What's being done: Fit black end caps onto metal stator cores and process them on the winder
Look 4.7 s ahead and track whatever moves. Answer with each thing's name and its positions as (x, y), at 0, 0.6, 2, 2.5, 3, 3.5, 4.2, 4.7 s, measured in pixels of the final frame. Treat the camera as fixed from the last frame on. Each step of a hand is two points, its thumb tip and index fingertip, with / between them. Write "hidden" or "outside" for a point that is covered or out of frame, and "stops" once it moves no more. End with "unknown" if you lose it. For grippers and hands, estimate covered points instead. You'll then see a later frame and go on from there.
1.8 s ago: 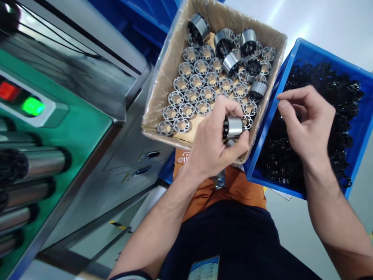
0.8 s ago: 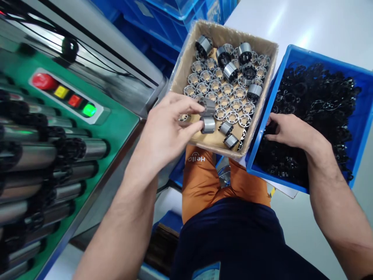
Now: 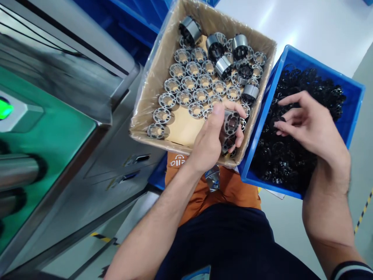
steel stator core: (231, 122) (235, 124) (235, 125) (231, 128) (225, 127) (221, 124) (227, 125) (230, 122)
black plastic end cap: (280, 121) (243, 123) (245, 125) hidden hidden hidden hidden hidden
black plastic end cap: hidden hidden hidden hidden hidden (328, 146) (307, 136) (249, 124)
left hand: (222, 96)/(242, 116) (232, 109)/(253, 111) (237, 111)/(252, 119) (223, 101)/(239, 108) (216, 115)/(239, 110) (233, 110)/(241, 112) (237, 118)/(243, 121) (226, 105)/(246, 111)
right hand: (269, 125)/(270, 114) (241, 135)/(237, 113) (253, 126)/(251, 110) (306, 177)/(318, 153) (302, 160)/(301, 145) (314, 148)/(316, 133) (292, 143)/(307, 127) (244, 140)/(248, 114)

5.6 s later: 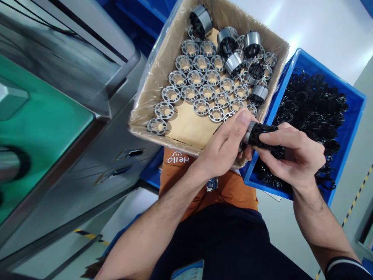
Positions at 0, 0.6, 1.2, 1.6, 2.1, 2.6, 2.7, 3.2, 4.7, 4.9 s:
steel stator core: (248, 133) (205, 140) (202, 142) stops
steel stator core: hidden hidden (238, 121) (247, 128) (252, 134) (252, 135) (252, 135) (229, 126) (212, 119) (204, 123)
black plastic end cap: hidden (197, 140) (208, 142) stops
black plastic end cap: (262, 136) (271, 124) (272, 135) (265, 133) (264, 138) (262, 138) (262, 137) (280, 132) (205, 122) (203, 122)
left hand: (252, 116)/(256, 136) (211, 147)/(212, 130) (226, 85)/(248, 119) (248, 110)/(258, 119) (259, 122)/(270, 126) (260, 116)/(268, 126) (262, 118)/(268, 126) (239, 100)/(243, 118) (231, 125)/(227, 114) (205, 128)/(200, 118)
right hand: (253, 148)/(252, 141) (267, 136)/(273, 116) (271, 134)/(266, 121) (264, 136)/(257, 121) (264, 135)/(261, 131) (264, 133)/(260, 130) (264, 132)/(259, 130) (274, 128)/(277, 116) (278, 120)/(275, 115) (268, 136)/(266, 127)

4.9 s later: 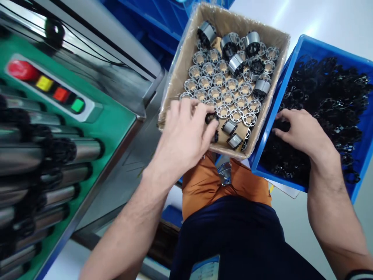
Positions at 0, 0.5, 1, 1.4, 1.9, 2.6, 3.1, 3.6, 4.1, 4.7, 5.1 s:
steel stator core: hidden hidden (209, 85) (248, 107) (246, 128) (240, 125) (250, 120) (234, 115) (241, 118) (246, 117) (248, 117)
steel stator core: (182, 120) (196, 115) (211, 110) (243, 127) hidden hidden hidden hidden hidden (239, 132) (240, 133)
black plastic end cap: hidden hidden (292, 112) (285, 110) (275, 121) (264, 113) (257, 120) (229, 121) (234, 122) (211, 118) (198, 115)
black plastic end cap: hidden hidden hidden hidden hidden hidden hidden (282, 120) (260, 120) (254, 116) (254, 117)
left hand: (211, 121)/(207, 114) (189, 117)/(177, 121) (217, 112)/(204, 97) (249, 92)/(248, 105) (280, 136)/(259, 131) (272, 124)/(253, 126) (249, 106)/(260, 107) (265, 107)/(249, 121) (263, 106)/(259, 116) (246, 97)/(259, 109) (249, 104)/(263, 110)
right hand: (276, 129)/(274, 119) (277, 128)/(277, 122) (283, 115)/(280, 106) (274, 107)/(274, 95) (258, 119)/(265, 116) (261, 116)/(267, 109) (258, 115)/(251, 112) (248, 138)/(281, 108) (245, 138)/(253, 103) (246, 131)/(251, 110) (244, 134)/(252, 114)

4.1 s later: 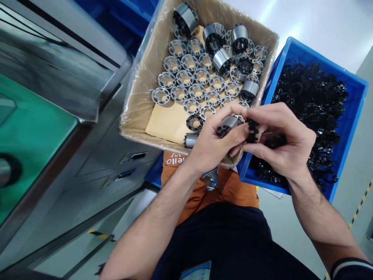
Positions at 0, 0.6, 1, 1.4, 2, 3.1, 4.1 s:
steel stator core: (230, 126) (236, 125) (238, 125) (170, 115) (150, 126) stops
steel stator core: hidden (230, 145) (231, 146) (213, 148) (184, 150) outside outside
black plastic end cap: (222, 131) (194, 123) (177, 119) (165, 116) (150, 125) stops
black plastic end cap: (252, 131) (244, 124) (244, 126) hidden hidden hidden hidden
left hand: (257, 117)/(249, 123) (236, 103)/(250, 116) (240, 111)/(254, 117) (208, 118)/(183, 106) (195, 145)/(182, 136) unknown
right hand: (234, 149)/(245, 113) (236, 140)/(242, 118) (233, 145)/(243, 123) (268, 121)/(268, 119) (278, 138)/(272, 135) outside unknown

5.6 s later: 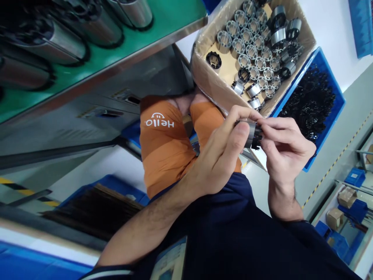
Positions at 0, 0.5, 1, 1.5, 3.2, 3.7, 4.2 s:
steel stator core: (247, 134) (236, 94) (233, 91) (226, 80) (226, 80) hidden hidden
black plastic end cap: (257, 136) (235, 85) (230, 79) (226, 74) hidden hidden hidden
left hand: (250, 122)/(263, 125) (250, 93)/(251, 81) (240, 97)/(240, 90) (183, 161)/(182, 159) outside unknown
right hand: (257, 136)/(261, 131) (265, 121)/(268, 106) (265, 142)/(266, 139) (254, 129)/(254, 121) (293, 56)/(300, 49) unknown

